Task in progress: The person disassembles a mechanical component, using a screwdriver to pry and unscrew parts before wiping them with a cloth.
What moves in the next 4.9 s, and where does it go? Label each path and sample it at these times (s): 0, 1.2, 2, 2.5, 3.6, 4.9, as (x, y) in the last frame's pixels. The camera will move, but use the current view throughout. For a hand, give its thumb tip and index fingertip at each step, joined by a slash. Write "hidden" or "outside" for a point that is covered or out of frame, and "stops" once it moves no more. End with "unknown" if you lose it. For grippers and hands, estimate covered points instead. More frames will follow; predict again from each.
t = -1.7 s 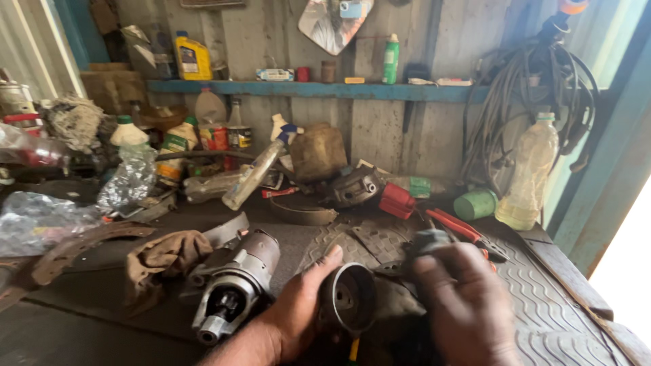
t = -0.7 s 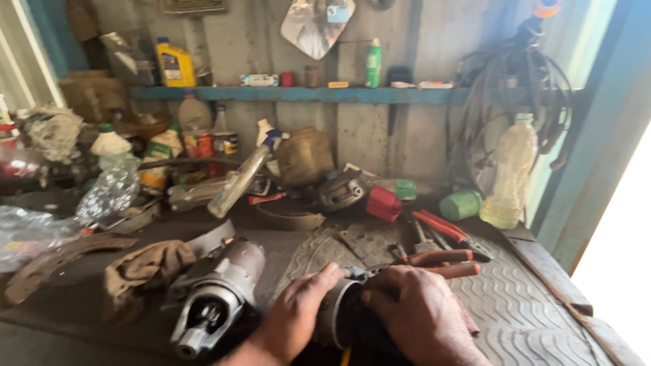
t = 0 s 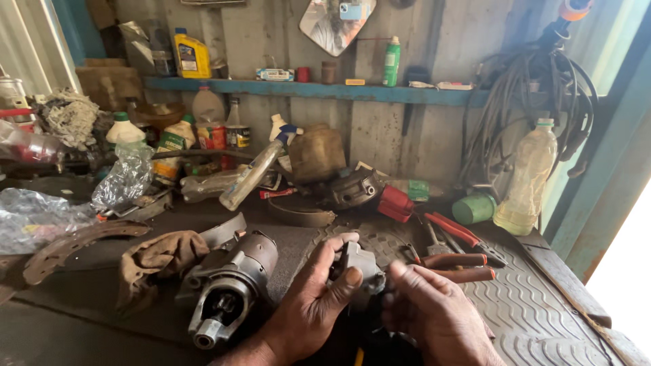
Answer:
round metal end cap: (360, 274) (367, 269) (342, 275) (335, 276) (332, 293) (351, 300)
dark blue-grey cloth: (376, 330) (384, 336) (359, 292) (406, 287) (445, 312) (450, 326)
left hand: (356, 274)/(356, 238) (377, 287)/(362, 235) (312, 241)/(328, 236) (304, 239)/(335, 245) (314, 243)/(338, 260) (339, 262)/(351, 273)
right hand: (400, 267)/(390, 280) (397, 273)/(390, 272) (344, 323)/(346, 302) (455, 257)/(455, 249) (444, 299)/(439, 282) (451, 302)/(447, 292)

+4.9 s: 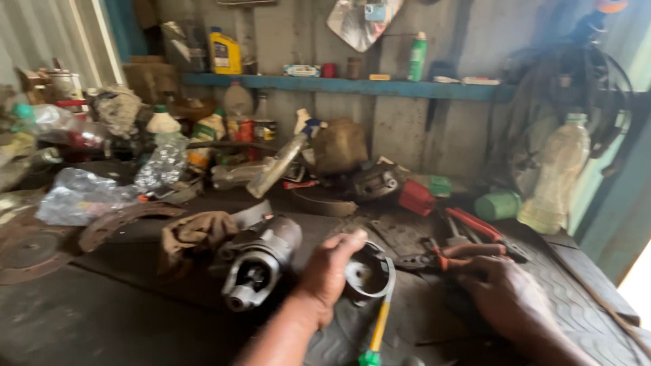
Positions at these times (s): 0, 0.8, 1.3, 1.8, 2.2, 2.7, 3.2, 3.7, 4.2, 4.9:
round metal end cap: (367, 270) (363, 269) (361, 267) (366, 268) (372, 289) (366, 292) stops
dark blue-grey cloth: (460, 298) (456, 299) (487, 281) stops
green-handled screwdriver with yellow shaft: (377, 333) (377, 333) (377, 333) (377, 333) (461, 241) (447, 316) (427, 341) (428, 345) (438, 322) (439, 318)
left hand: (357, 236)/(368, 247) (354, 234)/(367, 244) (346, 225)/(368, 242) (352, 227)/(372, 249) (368, 251)/(378, 264) (364, 255)/(380, 269) (365, 257)/(381, 273) stops
right hand: (464, 281)/(461, 273) (454, 271)/(448, 255) (387, 345)/(365, 332) (381, 343)/(355, 327) (445, 251)/(458, 229) (389, 308)/(391, 289) (380, 325)/(378, 303) (376, 330)/(366, 310) (370, 316)/(369, 303) (379, 311)/(376, 296)

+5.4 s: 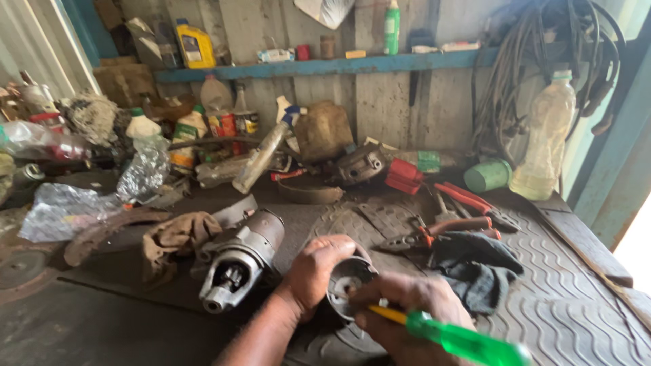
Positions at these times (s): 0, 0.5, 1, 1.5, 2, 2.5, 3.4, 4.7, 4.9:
green-handled screwdriver with yellow shaft: (422, 324) (438, 297) (436, 288) (431, 277) (434, 276) (430, 274) (436, 282) (428, 286) (428, 282)
right hand: (359, 321)/(356, 302) (382, 294)/(383, 280) (371, 289)/(372, 276) (366, 281)/(366, 273) (369, 275)/(369, 269) (367, 280)/(369, 271) (373, 290)/(371, 281) (366, 291)/(365, 278) (364, 285)/(362, 274)

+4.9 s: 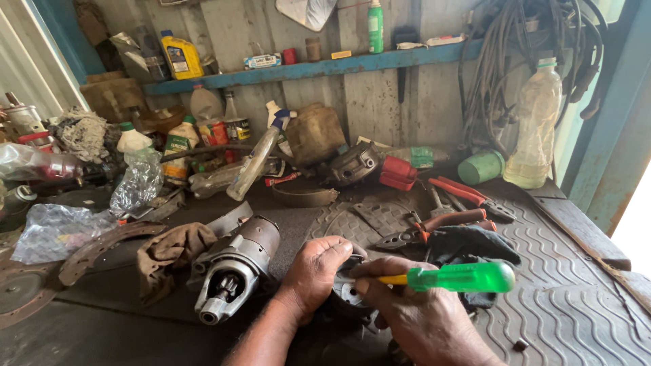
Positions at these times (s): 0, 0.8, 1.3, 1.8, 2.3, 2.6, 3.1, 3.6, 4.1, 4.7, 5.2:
round metal end cap: (350, 287) (353, 285) (360, 284) (376, 280) (369, 280) (367, 279) (365, 278) (364, 279) (367, 275) stops
green-handled screwdriver with yellow shaft: (422, 280) (430, 279) (436, 261) (465, 246) (448, 257) (443, 260) (436, 264) (435, 272) (427, 261) (432, 256) (435, 256)
left hand: (348, 246)/(363, 259) (347, 245)/(363, 258) (349, 243)/(365, 257) (376, 314)/(391, 262) (384, 324)/(372, 255) (384, 325)/(371, 255) (385, 317)/(373, 256) (369, 325)/(376, 258) (376, 319)/(375, 250) (381, 320)/(380, 252) (388, 317)/(373, 259)
right hand: (358, 287)/(356, 276) (363, 287)/(354, 274) (374, 269)/(376, 264) (399, 250)/(397, 253) (383, 259)/(379, 258) (377, 264)/(374, 265) (376, 274)/(373, 265) (373, 289)/(369, 279) (374, 281)/(374, 273) (372, 273)/(376, 267) (380, 268)/(385, 266)

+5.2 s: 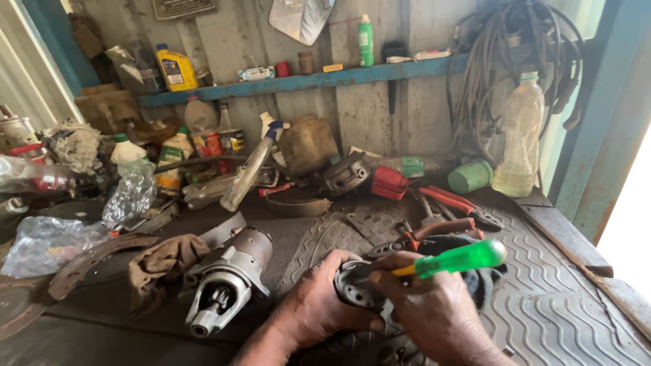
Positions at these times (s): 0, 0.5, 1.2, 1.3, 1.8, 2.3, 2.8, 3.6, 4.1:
green-handled screwdriver with yellow shaft: (427, 266) (427, 259) (429, 260) (422, 269) (433, 260) (436, 258) (447, 259) (448, 261) (431, 270)
left hand: (381, 328)/(366, 270) (382, 333)/(359, 269) (383, 329)/(360, 268) (384, 330)/(359, 265) (383, 329)/(364, 269) (378, 317)/(361, 263) (358, 310)/(361, 240) (357, 313)/(364, 245) (362, 314)/(371, 242)
right hand: (373, 279)/(378, 276) (374, 267)/(380, 265) (380, 273)/(382, 271) (364, 278)/(359, 266) (383, 277)/(386, 274) (387, 272)/(386, 263) (383, 267)/(384, 261) (383, 267)/(384, 259) (378, 288)/(384, 277)

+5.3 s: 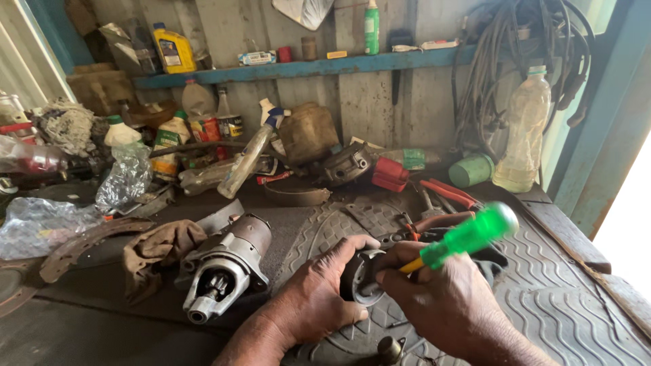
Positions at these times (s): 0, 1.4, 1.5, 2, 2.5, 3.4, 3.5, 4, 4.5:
green-handled screwdriver with yellow shaft: (435, 254) (440, 252) (440, 251) (434, 239) (435, 237) (426, 252) (424, 256) (429, 244) (433, 239)
left hand: (364, 316)/(374, 247) (365, 319)/(372, 246) (366, 318)/(374, 246) (367, 316)/(373, 244) (364, 319)/(371, 245) (371, 273)/(363, 239) (371, 268)/(366, 242) (362, 258)/(368, 238) (354, 260)/(362, 243)
right hand: (381, 279)/(381, 272) (391, 276)/(395, 266) (394, 280)/(397, 270) (387, 276)/(394, 277) (382, 265)/(386, 259) (379, 285)/(384, 278) (380, 287)/(389, 276) (377, 272)/(386, 268) (379, 266)/(391, 265)

